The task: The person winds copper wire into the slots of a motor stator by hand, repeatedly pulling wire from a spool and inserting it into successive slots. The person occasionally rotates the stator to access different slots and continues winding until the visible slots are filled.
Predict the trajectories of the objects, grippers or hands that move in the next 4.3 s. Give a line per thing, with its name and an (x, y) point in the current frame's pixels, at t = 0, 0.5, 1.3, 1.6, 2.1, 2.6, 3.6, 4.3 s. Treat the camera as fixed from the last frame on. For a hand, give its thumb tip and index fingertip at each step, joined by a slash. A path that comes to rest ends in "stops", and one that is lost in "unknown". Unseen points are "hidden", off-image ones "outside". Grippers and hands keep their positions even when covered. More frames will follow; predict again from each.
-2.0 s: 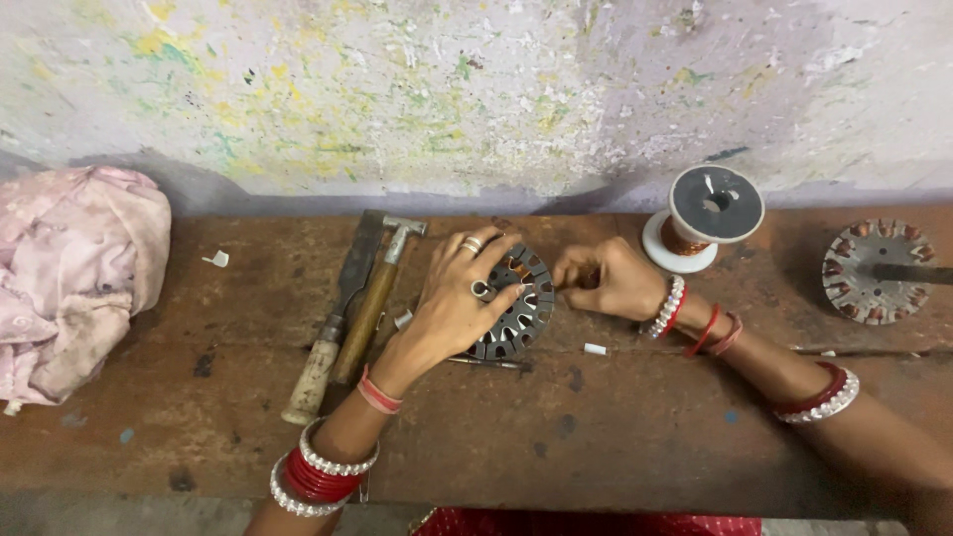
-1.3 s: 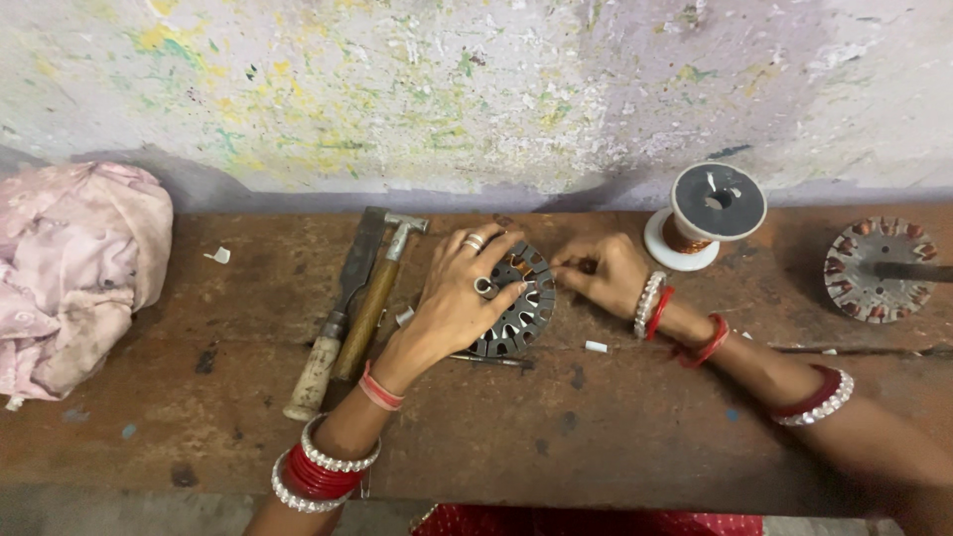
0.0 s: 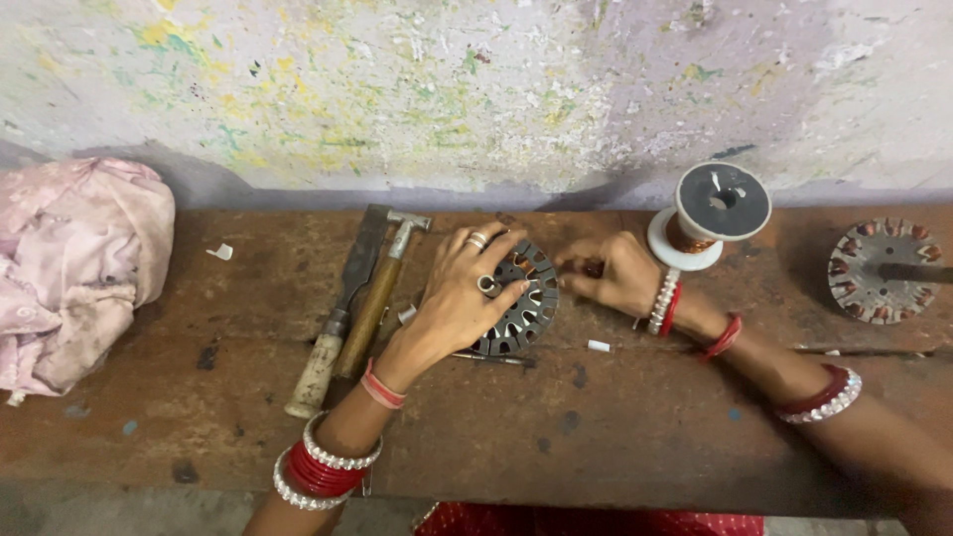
white spool of copper wire: (709, 217) (709, 217) (709, 217) (709, 217) (699, 217) (702, 196) (738, 191) (732, 237)
thin copper wire strand: (557, 278) (564, 271) (568, 284) hidden hidden hidden (697, 229) (680, 226)
left hand: (524, 287)/(518, 233) (523, 286)/(520, 233) (524, 286)/(519, 234) (522, 288)/(519, 231) (534, 274)/(514, 211) (652, 303)/(651, 247) (687, 241)/(685, 255) (674, 226)/(673, 226)
right hand: (567, 281)/(560, 268) (576, 268)/(569, 275) (577, 284)/(573, 289) (585, 295)/(574, 268) (668, 208)/(706, 142) (689, 229)/(750, 164) (735, 219)/(781, 161) (744, 232)/(743, 188)

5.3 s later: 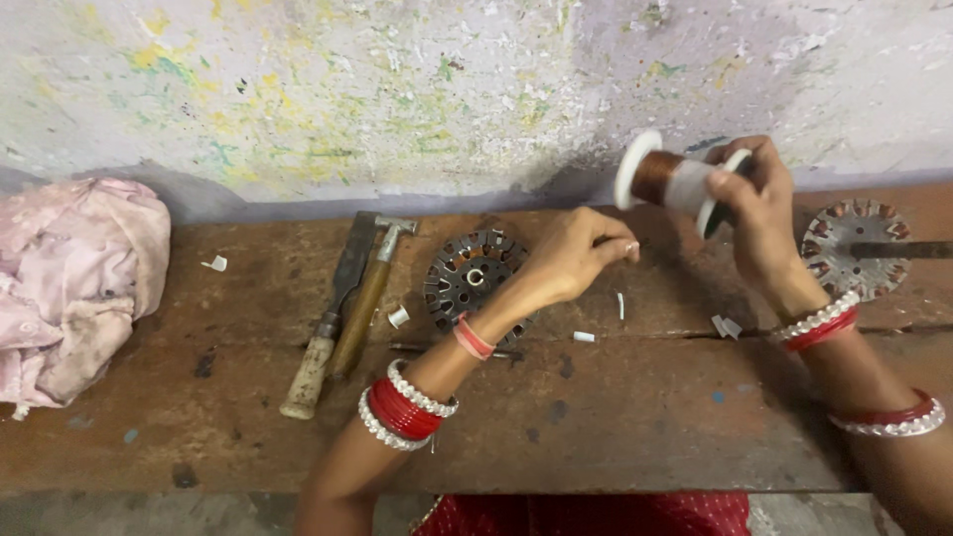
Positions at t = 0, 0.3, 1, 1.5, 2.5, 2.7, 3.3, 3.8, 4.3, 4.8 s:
white spool of copper wire: (681, 182) (702, 238) (707, 224) (675, 246) (685, 176) (689, 217) (643, 234) (665, 222) stops
thin copper wire strand: (639, 244) (618, 215) hidden hidden (635, 245) (627, 246) hidden hidden hidden (537, 291)
left hand: (633, 247)/(633, 254) (609, 211)/(620, 216) (613, 225)/(619, 226) (617, 224)/(611, 236) (630, 244)/(625, 261) (619, 245)/(614, 262) (601, 251)/(606, 252) (601, 259)/(597, 269) (517, 253)/(545, 224) (513, 292)/(493, 226)
right hand: (719, 176)/(719, 156) (757, 185)/(695, 189) (770, 173)/(700, 183) (705, 211)/(679, 203) (746, 162)/(726, 157) (703, 194)/(712, 175) (633, 256)/(652, 186) (641, 234)/(642, 179) (605, 283)/(588, 261) (545, 295)/(543, 278)

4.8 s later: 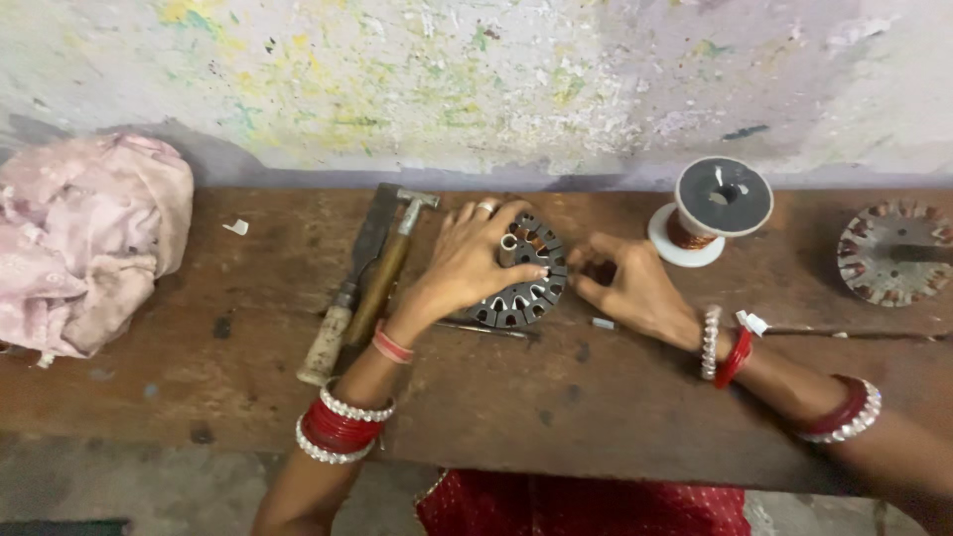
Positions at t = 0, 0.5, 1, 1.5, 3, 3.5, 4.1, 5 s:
thin copper wire strand: (567, 275) (566, 275) (575, 262) (575, 242) (560, 259) (569, 270) (567, 273) (584, 239)
left hand: (543, 276)/(524, 206) (534, 254)/(518, 204) stops
right hand: (576, 280)/(575, 263) (575, 279)/(574, 268) (584, 263)/(582, 256) (589, 242)/(591, 236) (571, 258)/(571, 253) (587, 269)/(583, 279) (582, 275)/(579, 269) (602, 234)/(598, 245)

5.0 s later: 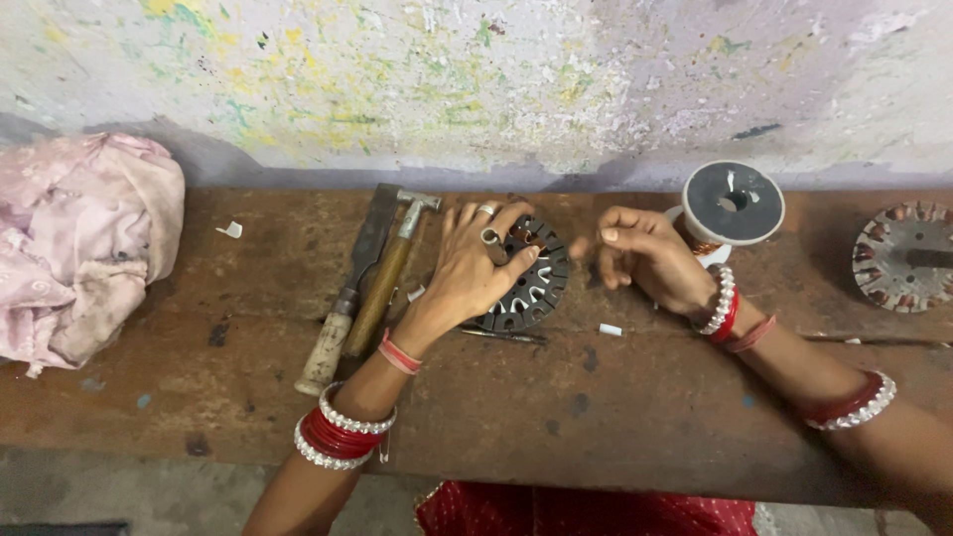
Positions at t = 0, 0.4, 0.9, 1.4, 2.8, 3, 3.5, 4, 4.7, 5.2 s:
thin copper wire strand: (590, 238) (568, 273) (567, 250) (568, 247) (573, 263) (569, 270) (569, 247) (575, 242) (566, 273) (565, 249)
right hand: (608, 233)/(604, 244) (576, 277)/(579, 273) (578, 254)/(577, 244) (579, 247)/(581, 242) (584, 262)/(581, 272) (577, 271)/(579, 273) (580, 249)/(578, 241) (587, 243)/(584, 237) (577, 275)/(582, 270) (577, 251)/(576, 245)

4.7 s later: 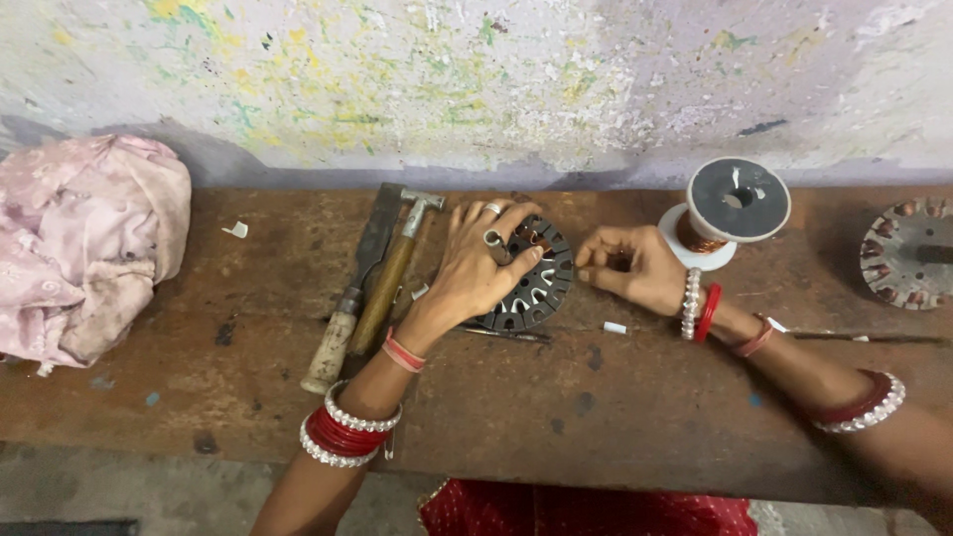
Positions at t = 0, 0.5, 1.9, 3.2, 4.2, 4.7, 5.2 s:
thin copper wire strand: (572, 272) (571, 249) (574, 248) (570, 268) (587, 276) (574, 266) (570, 249)
right hand: (582, 275)/(588, 270) (583, 251)/(581, 245) (587, 249)/(582, 246) (583, 268)/(581, 261) (603, 277)/(597, 285) (587, 266)/(584, 253) (583, 247)/(585, 242)

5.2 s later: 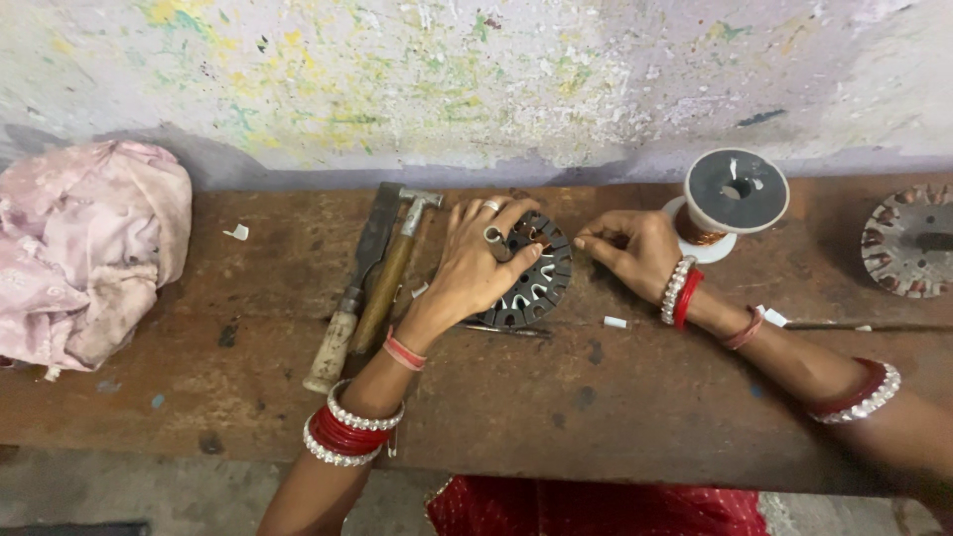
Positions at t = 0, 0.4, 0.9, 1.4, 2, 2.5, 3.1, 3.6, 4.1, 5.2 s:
thin copper wire strand: (569, 243) (570, 245) (570, 243) (567, 247) (583, 266) (572, 268) (573, 245) (569, 246) (575, 243) (573, 277)
right hand: (581, 240)/(584, 235) (582, 243)/(582, 235) (581, 243)/(581, 239) (580, 250)/(579, 244) (601, 258)/(593, 270) (578, 276)/(579, 273) (584, 247)/(584, 237) (583, 248)/(580, 240) (585, 243)/(580, 240) (583, 280)/(582, 274)

